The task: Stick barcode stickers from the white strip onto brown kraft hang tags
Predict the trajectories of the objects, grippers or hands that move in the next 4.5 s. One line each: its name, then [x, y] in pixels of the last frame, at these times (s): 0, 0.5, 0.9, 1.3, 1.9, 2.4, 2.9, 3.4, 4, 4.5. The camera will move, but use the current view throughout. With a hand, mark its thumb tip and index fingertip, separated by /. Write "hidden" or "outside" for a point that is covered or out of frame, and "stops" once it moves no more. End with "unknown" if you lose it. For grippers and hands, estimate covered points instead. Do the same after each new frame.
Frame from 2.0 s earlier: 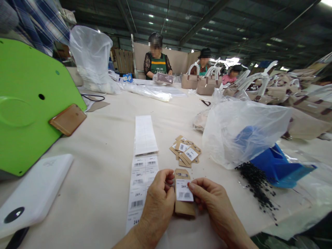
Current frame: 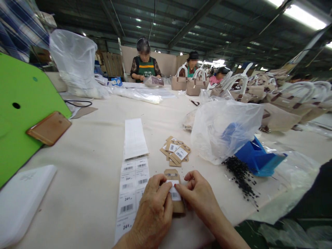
white barcode sticker: [174, 191] [173, 190] [171, 190] [171, 192] [179, 191] [187, 168] [183, 157] stops
brown kraft hang tag: [174, 192] [174, 192] [174, 192] [174, 192] [178, 193] [188, 168] [183, 159] stops
white sticker backing strip: [134, 176] [134, 176] [134, 176] [134, 176] [134, 176] [134, 176] [134, 176] [129, 196] [127, 196] [128, 189]
left hand: [166, 193]/[174, 191] [166, 191]/[173, 185] [164, 194]/[170, 181] [159, 184]/[162, 176] [161, 183]/[164, 178] [154, 174]/[155, 169] [127, 165]/[125, 158] [116, 236]/[109, 215] outside/[140, 247] outside/[136, 247]
right hand: [177, 185]/[182, 182] [182, 195]/[178, 184] [178, 199]/[172, 183] [185, 199]/[184, 190] [178, 191]/[182, 188] [188, 163]/[187, 163] [193, 179]/[192, 170] outside/[149, 240] outside/[124, 232] [131, 236]/[121, 228]

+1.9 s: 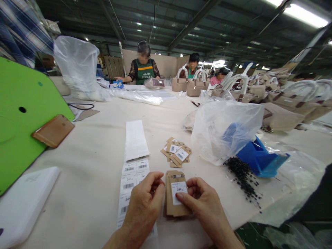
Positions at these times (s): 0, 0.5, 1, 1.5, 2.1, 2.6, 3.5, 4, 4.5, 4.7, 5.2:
white barcode sticker: [179, 192] [188, 169] [184, 158] stops
brown kraft hang tag: [179, 194] [189, 169] [184, 159] stops
white barcode sticker: [125, 228] [125, 228] [125, 228] [125, 228] [126, 227] [127, 223] outside [152, 242] [163, 236] [166, 230] [186, 204]
white sticker backing strip: [135, 174] [135, 174] [135, 174] [134, 191] [133, 191] [133, 188] [135, 181] stops
left hand: [162, 185]/[165, 179] [155, 175]/[156, 170] [128, 166]/[126, 159] [118, 236]/[110, 216] outside/[141, 247] outside/[137, 248] unknown
right hand: [179, 192]/[183, 190] [188, 164]/[188, 164] [194, 180]/[193, 171] outside/[150, 241] outside/[125, 233] [132, 237]/[122, 229] outside unknown

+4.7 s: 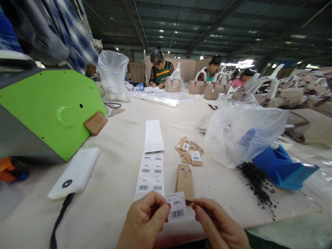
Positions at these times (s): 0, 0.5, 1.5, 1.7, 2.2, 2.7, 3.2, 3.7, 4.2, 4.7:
white barcode sticker: [176, 206] [195, 193] [187, 183] [187, 183] [187, 183] [186, 184] stops
left hand: [172, 205]/[167, 215] [169, 190]/[170, 193] [172, 187]/[180, 178] [173, 186]/[181, 178] [174, 186]/[182, 179] [181, 191]/[189, 185] [180, 191]/[188, 186] [178, 191]/[187, 186] [180, 191]/[187, 189] [177, 184]/[184, 180]
right hand: [196, 211]/[192, 204] [199, 188]/[199, 196] [189, 176]/[190, 183] [189, 177]/[190, 184] [189, 176]/[191, 184] [190, 178]/[191, 186] [190, 183]/[191, 185] [193, 182]/[189, 178] [191, 190]/[186, 175] [194, 201]/[187, 187]

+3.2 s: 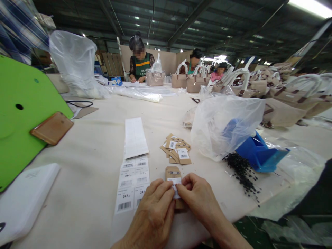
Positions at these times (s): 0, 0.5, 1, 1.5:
left hand: [169, 201]/[177, 192] [167, 201]/[177, 193] [168, 201]/[177, 195] [164, 194]/[172, 187]
right hand: [179, 186]/[181, 189] [182, 186]/[178, 182] [181, 196]/[174, 179] [185, 209]/[176, 194]

